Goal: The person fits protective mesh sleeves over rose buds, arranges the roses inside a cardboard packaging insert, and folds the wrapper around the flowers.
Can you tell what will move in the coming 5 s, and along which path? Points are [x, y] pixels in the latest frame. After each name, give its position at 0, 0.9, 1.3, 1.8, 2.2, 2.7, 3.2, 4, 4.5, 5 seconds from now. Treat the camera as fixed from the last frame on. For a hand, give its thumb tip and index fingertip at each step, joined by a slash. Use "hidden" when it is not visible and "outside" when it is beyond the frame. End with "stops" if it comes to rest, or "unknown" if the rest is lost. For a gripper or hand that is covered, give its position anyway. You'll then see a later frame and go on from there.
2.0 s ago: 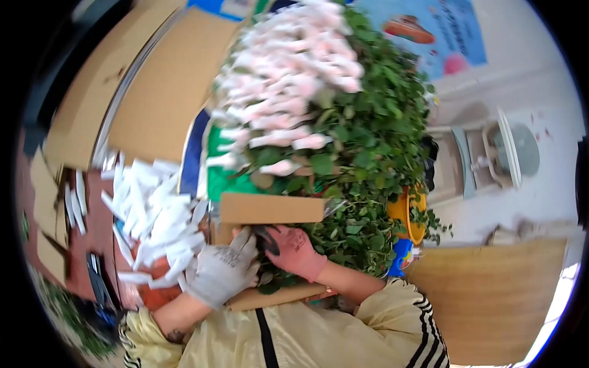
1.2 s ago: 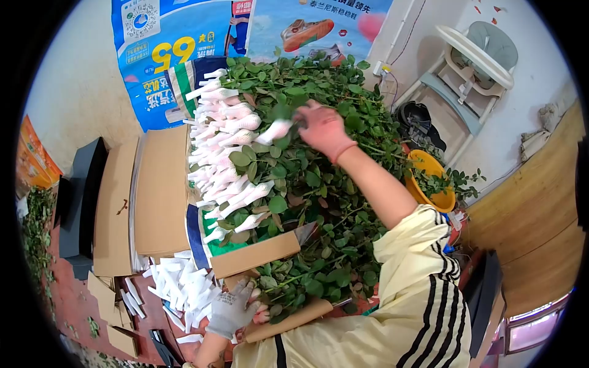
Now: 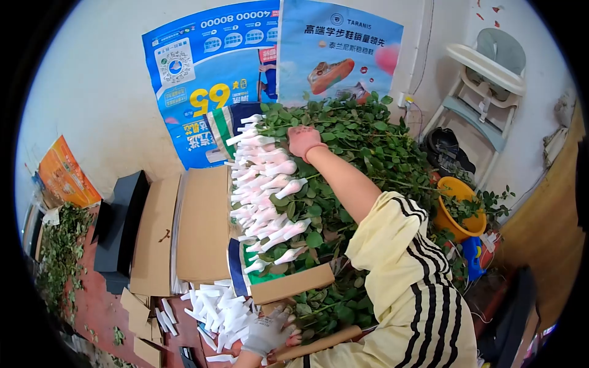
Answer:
pink rose with leafy stem: [287, 136] [435, 61] [486, 83] [335, 265] [370, 270] [330, 295] [367, 285] [356, 264] [283, 300] [284, 301]
white mesh bud sleeve: hidden [441, 37] [519, 64] [315, 327] [370, 328] [262, 355] [175, 302] hidden hidden hidden
left hand: [293, 328]/[286, 310] [291, 329]/[287, 311] [278, 327]/[255, 289] [312, 318]/[301, 308] [350, 317]/[352, 301] [265, 360]/[274, 354] [179, 305]/[182, 300] [299, 334]/[291, 311] [302, 336]/[289, 316] [301, 336]/[289, 317]
right hand: [292, 138]/[294, 134] [443, 72]/[442, 60] [488, 103]/[490, 82] [338, 280]/[329, 255] [350, 296]/[349, 265] [322, 312]/[304, 305] [350, 302]/[346, 287] [354, 295]/[350, 290] [301, 306]/[291, 301] [300, 306]/[292, 302]

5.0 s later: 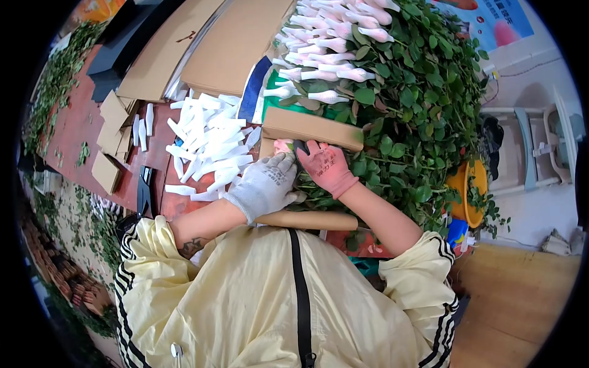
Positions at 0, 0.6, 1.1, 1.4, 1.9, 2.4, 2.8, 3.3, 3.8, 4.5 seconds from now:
row of bare pink roses: [311, 189] [294, 172] [287, 179] [288, 179] [284, 181] [282, 182] [281, 181] [283, 167] [284, 167] [287, 172]
left hand: [293, 195]/[291, 165] [267, 164]/[285, 150] [268, 160]/[288, 149] [273, 167]/[291, 160] [273, 172]/[284, 163] [278, 182]/[285, 164] [276, 182]/[283, 169] [283, 204]/[277, 186] [283, 201]/[279, 179] [273, 192]/[277, 166]
right hand: [307, 161]/[301, 151] [319, 174]/[320, 157] [303, 181]/[303, 174] [302, 184]/[302, 174] [301, 195]/[304, 185] [303, 202]/[303, 189] [296, 202]/[299, 194] [305, 170]/[307, 157] [301, 171]/[298, 155] [310, 167]/[311, 148]

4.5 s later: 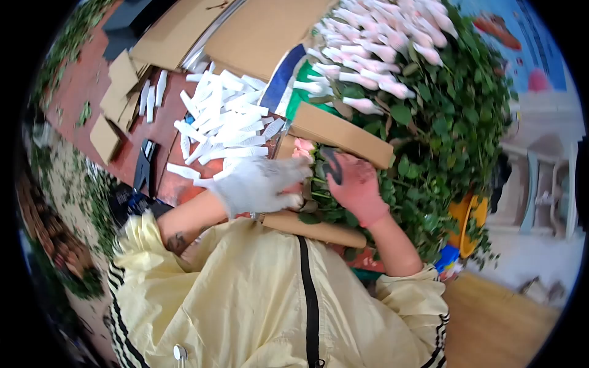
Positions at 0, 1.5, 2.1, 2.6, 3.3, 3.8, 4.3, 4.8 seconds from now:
corrugated cardboard wrapper: [327, 177] [328, 203] [331, 177] [320, 177] [324, 177] [322, 176] [322, 177] [321, 181]
black plier stapler: [144, 165] [144, 165] [144, 165] [145, 159] [155, 156] [259, 113] [261, 111] [265, 120]
left hand: [292, 201]/[299, 172] [305, 227]/[313, 191] [303, 234]/[299, 193] [146, 168]/[125, 158] [169, 168]/[163, 137] [238, 112]/[238, 76] [240, 109]/[249, 71] [239, 113]/[251, 80]
right hand: [332, 177]/[337, 158] [369, 186]/[377, 159] [300, 186]/[299, 157] [313, 196]/[317, 164] [307, 196]/[312, 166] [308, 195]/[313, 164] [308, 194]/[312, 162] [304, 192]/[309, 162]

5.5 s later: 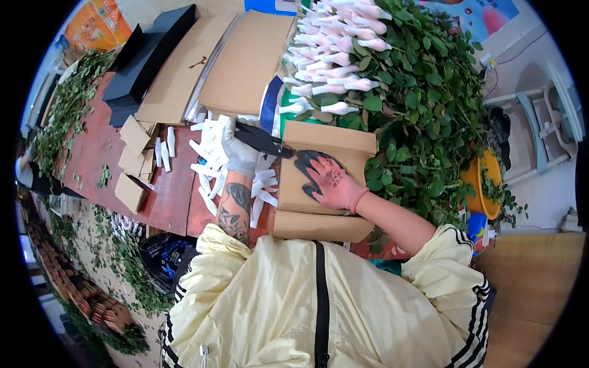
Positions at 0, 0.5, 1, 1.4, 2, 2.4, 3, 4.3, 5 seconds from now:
black plier stapler: [261, 140] [179, 193] [191, 186] [191, 186] [191, 186] [191, 186] [191, 186] hidden hidden
small cardboard insert: [134, 135] [134, 135] [130, 131] [127, 131] [327, 185] [347, 188] [341, 187] [355, 179] [355, 179]
single rose in mesh sleeve: hidden hidden hidden hidden hidden hidden hidden [393, 36] [379, 50]
left hand: [229, 120]/[234, 120] [209, 197]/[213, 177] [147, 129]/[122, 133] [129, 132]/[108, 134] [294, 220]/[293, 198] [308, 224]/[311, 200] [310, 227]/[313, 199] [382, 16]/[376, 2] outside
right hand: [312, 195]/[309, 169] [315, 196]/[310, 167] [319, 198]/[317, 170] [314, 198]/[311, 170] [336, 169]/[334, 170] [327, 169]/[335, 170] [324, 172]/[336, 168] [418, 48]/[414, 32] [429, 9]/outside

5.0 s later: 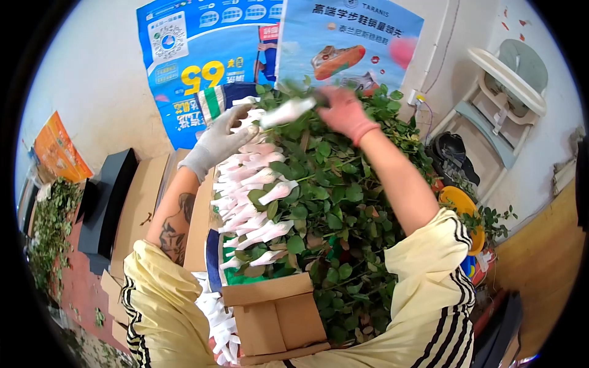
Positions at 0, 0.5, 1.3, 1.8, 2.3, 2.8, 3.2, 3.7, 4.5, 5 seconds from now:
single rose in mesh sleeve: [279, 191] [279, 191] [279, 191] [277, 192] [329, 109] [285, 139] hidden hidden hidden hidden
bunch of mesh-sleeved roses: [291, 111] [277, 133] [394, 25] [270, 160] [273, 152] [272, 146] [289, 118] [323, 82] [374, 84] [538, 125]
left hand: [258, 130]/[253, 109] [268, 134]/[265, 118] [263, 130]/[259, 120] [253, 175]/[253, 156] [261, 156]/[260, 146] [253, 137]/[258, 137] [258, 105]/[281, 110] [292, 136]/[290, 126] [297, 147]/[301, 127] [288, 131]/[284, 115]
right hand: [316, 109]/[313, 93] [305, 132]/[294, 109] [389, 40]/[395, 32] [308, 173]/[303, 161] [347, 136]/[343, 118] [321, 150]/[314, 129] [309, 136]/[310, 117] [341, 105]/[340, 87] [369, 110]/[371, 89] [513, 128]/[513, 116]

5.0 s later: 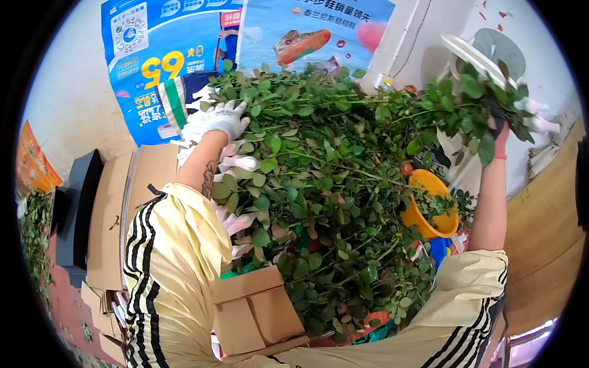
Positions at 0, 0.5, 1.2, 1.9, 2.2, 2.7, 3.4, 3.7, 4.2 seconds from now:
bunch of mesh-sleeved roses: [515, 109] hidden [394, 355] outside outside outside [234, 353] [141, 319] [172, 311]

